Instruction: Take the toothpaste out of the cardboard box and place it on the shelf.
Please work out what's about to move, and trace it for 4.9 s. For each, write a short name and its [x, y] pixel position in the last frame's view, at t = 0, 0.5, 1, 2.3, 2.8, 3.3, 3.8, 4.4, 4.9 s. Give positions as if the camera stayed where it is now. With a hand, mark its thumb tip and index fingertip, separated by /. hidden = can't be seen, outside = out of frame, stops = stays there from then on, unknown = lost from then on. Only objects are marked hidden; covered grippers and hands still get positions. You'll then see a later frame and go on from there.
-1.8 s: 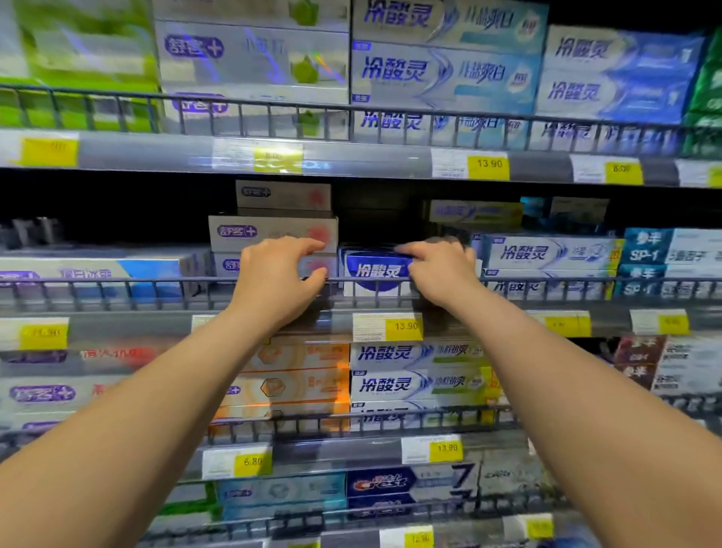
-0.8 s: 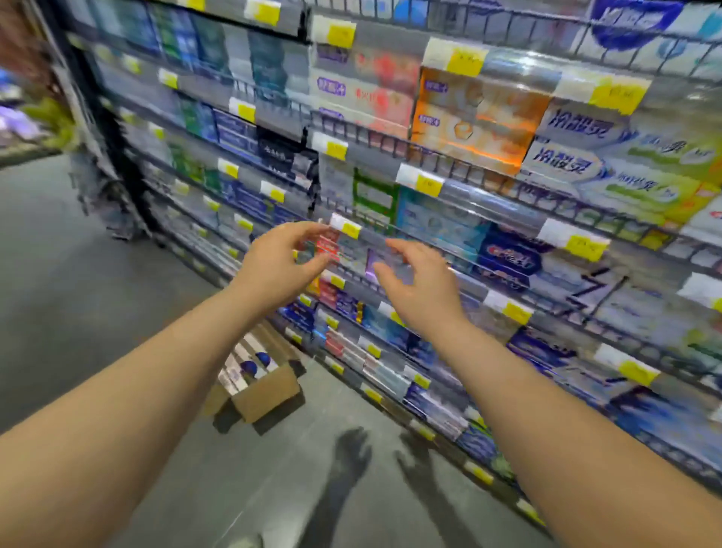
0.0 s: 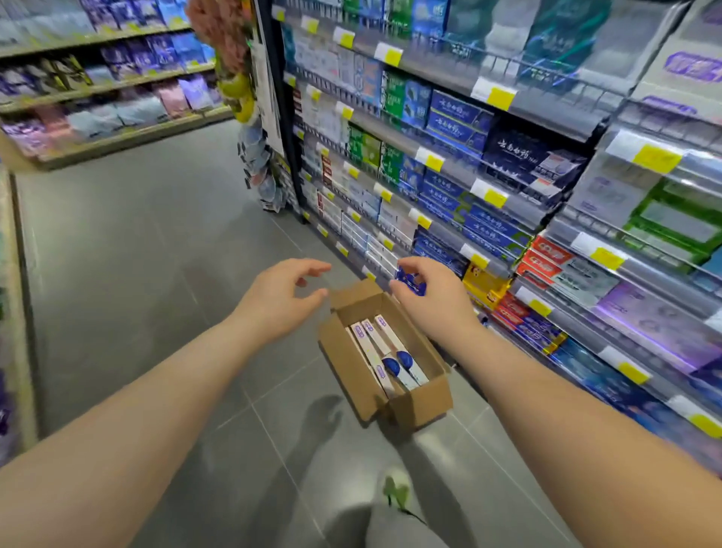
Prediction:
blue and white toothpaste box: [400, 375] [400, 375] [400, 375] [397, 369] [405, 354] [424, 396] [423, 407] [446, 348] [544, 294]
blue and white toothpaste box: [413, 368] [413, 368] [413, 368] [413, 368] [413, 368] [413, 368] [408, 373] [420, 320] [513, 256]
left hand: [324, 293]/[331, 268] [365, 186]/[370, 174] [410, 176]/[421, 173] [386, 329]/[393, 329] [394, 332]/[398, 333] [403, 366]/[414, 364] [402, 374]/[412, 373] [418, 320]/[433, 317] [506, 251]/[534, 244]
right hand: [392, 277]/[396, 258] [405, 174]/[408, 170] [436, 186]/[447, 190] [397, 374]/[404, 368] [400, 358]/[411, 355] [415, 396]/[430, 400] [413, 407]/[428, 415] [433, 345]/[449, 356] [523, 293]/[551, 301]

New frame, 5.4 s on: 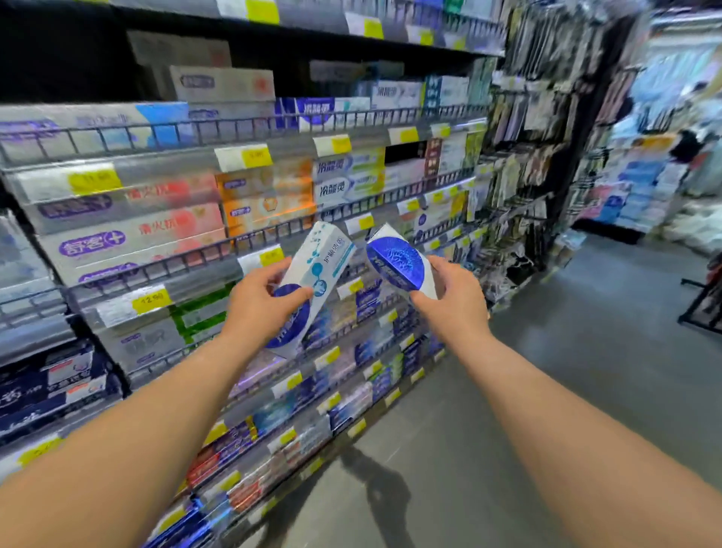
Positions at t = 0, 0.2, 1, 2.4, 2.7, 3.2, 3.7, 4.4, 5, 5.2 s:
blue and white toothpaste box: [411, 269] [419, 217] [403, 127] [330, 77] [326, 76] [327, 77] [327, 77] hidden hidden hidden
blue and white toothpaste box: [308, 288] [328, 223] [340, 81] [324, 111] [324, 111] [324, 111] [324, 111] hidden hidden hidden
left hand: [311, 288]/[298, 258] [333, 230]/[319, 200] [344, 94]/[348, 62] [297, 98]/[279, 81] [289, 97]/[276, 79] [301, 106]/[290, 92] [347, 227]/[324, 220] outside outside outside
right hand: [410, 290]/[418, 260] [424, 233]/[427, 212] [415, 134]/[413, 113] [345, 95]/[335, 59] [340, 93]/[332, 60] [339, 96]/[336, 72] [358, 213]/[342, 201] outside outside outside

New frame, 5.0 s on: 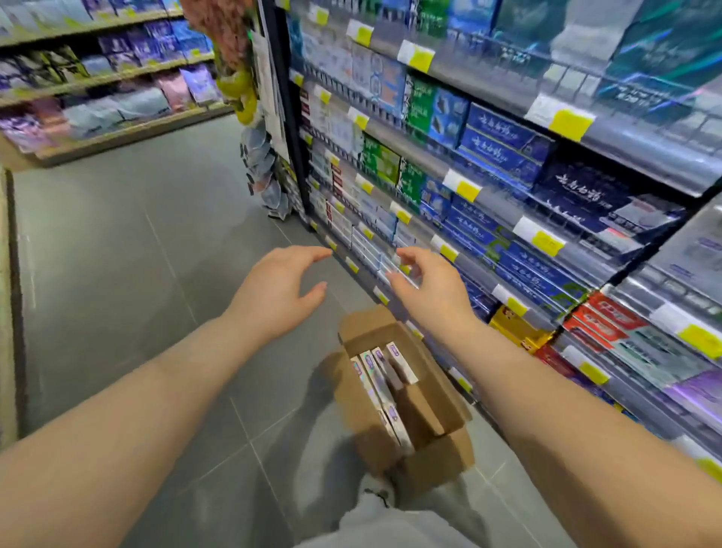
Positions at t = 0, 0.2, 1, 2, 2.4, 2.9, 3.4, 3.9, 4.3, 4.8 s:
white toothpaste box with purple logo: [399, 427] [399, 427] [399, 427] [393, 420] [421, 403] [420, 471] [415, 478] [435, 424] [577, 424] outside
white toothpaste box with purple logo: [393, 433] [393, 433] [393, 433] [393, 433] [393, 433] [388, 427] [398, 423] [428, 375] [550, 337] outside
left hand: [324, 286]/[327, 254] [339, 233]/[344, 208] [401, 272]/[416, 271] [388, 370]/[396, 369] [394, 387]/[403, 387] [386, 430]/[394, 426] [396, 428]/[408, 427] [428, 372]/[441, 371] [534, 331]/[562, 330] outside
right hand: [389, 268]/[397, 247] [394, 220]/[403, 205] [427, 309]/[438, 314] [386, 422]/[393, 414] [410, 399]/[421, 400] [413, 456]/[426, 469] [413, 464]/[424, 475] [435, 411]/[451, 429] [561, 399]/[602, 431] unknown

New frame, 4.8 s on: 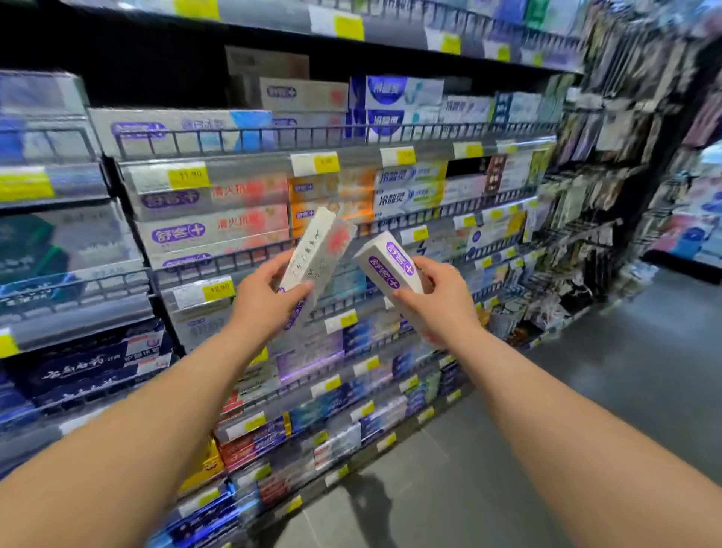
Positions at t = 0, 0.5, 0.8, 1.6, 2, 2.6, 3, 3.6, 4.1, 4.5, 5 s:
white toothpaste box with purple logo: [402, 280] [408, 151] [414, 128] [405, 119] [346, 99] [333, 120] [351, 125] hidden hidden hidden hidden
white toothpaste box with purple logo: [312, 266] [363, 106] [347, 89] [311, 139] hidden hidden hidden hidden hidden hidden hidden
left hand: [310, 282]/[303, 248] [341, 130]/[345, 92] [327, 107]/[336, 72] [308, 113]/[315, 98] [292, 107]/[278, 85] [278, 123]/[266, 99] [310, 252]/[284, 234] outside outside outside outside
right hand: [393, 286]/[400, 259] [410, 163]/[409, 134] [412, 134]/[414, 106] [402, 122]/[399, 95] [344, 116]/[323, 85] [314, 114]/[300, 99] [329, 236]/[311, 226] outside outside outside outside

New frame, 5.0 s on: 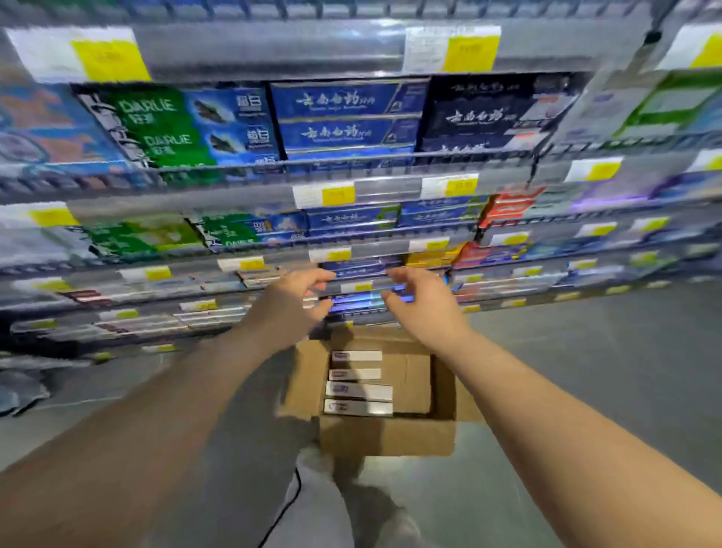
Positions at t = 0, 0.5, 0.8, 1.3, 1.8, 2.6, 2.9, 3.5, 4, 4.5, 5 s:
white toothpaste box with purple logo: [355, 374] [355, 374] [355, 374] [353, 379] [408, 372] [412, 367] [434, 353] [685, 299] outside outside outside
white toothpaste box with purple logo: [357, 356] [357, 356] [357, 356] [357, 356] [359, 357] [368, 362] [379, 354] [547, 276] outside outside outside
left hand: [327, 301]/[333, 274] [341, 368]/[344, 354] [335, 364]/[335, 353] [332, 363]/[332, 350] [362, 370]/[365, 359] [377, 371]/[375, 354] [393, 357]/[392, 338] [601, 293]/[610, 251] outside outside outside
right hand: [384, 292]/[387, 272] [381, 378]/[382, 367] [359, 380]/[358, 369] [354, 387]/[354, 376] [405, 383]/[411, 371] [408, 374]/[416, 366] [428, 358]/[438, 351] [693, 315]/[708, 303] outside outside unknown

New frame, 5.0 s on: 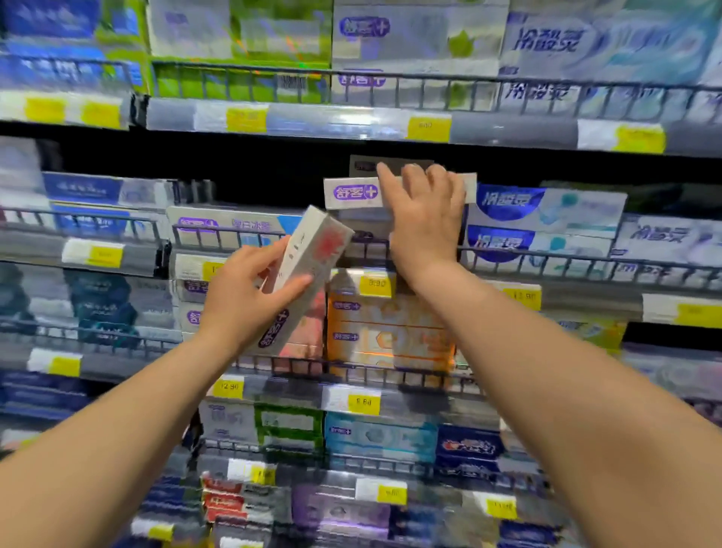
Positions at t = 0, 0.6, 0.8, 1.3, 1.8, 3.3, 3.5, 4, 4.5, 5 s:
white toothpaste box with purple logo: [397, 191] [400, 207] [410, 238] [410, 238] [410, 238] hidden hidden hidden hidden hidden
white toothpaste box with purple logo: [297, 280] [314, 275] [327, 228] [403, 194] [409, 203] hidden hidden hidden hidden hidden
left hand: [307, 275]/[296, 234] [323, 273]/[302, 228] [320, 249]/[308, 199] [405, 199]/[429, 171] [427, 199]/[426, 188] outside outside outside outside outside
right hand: [409, 217]/[393, 170] [371, 210]/[389, 205] [388, 211]/[401, 194] [499, 218]/[506, 194] [491, 219]/[497, 198] outside outside outside outside outside

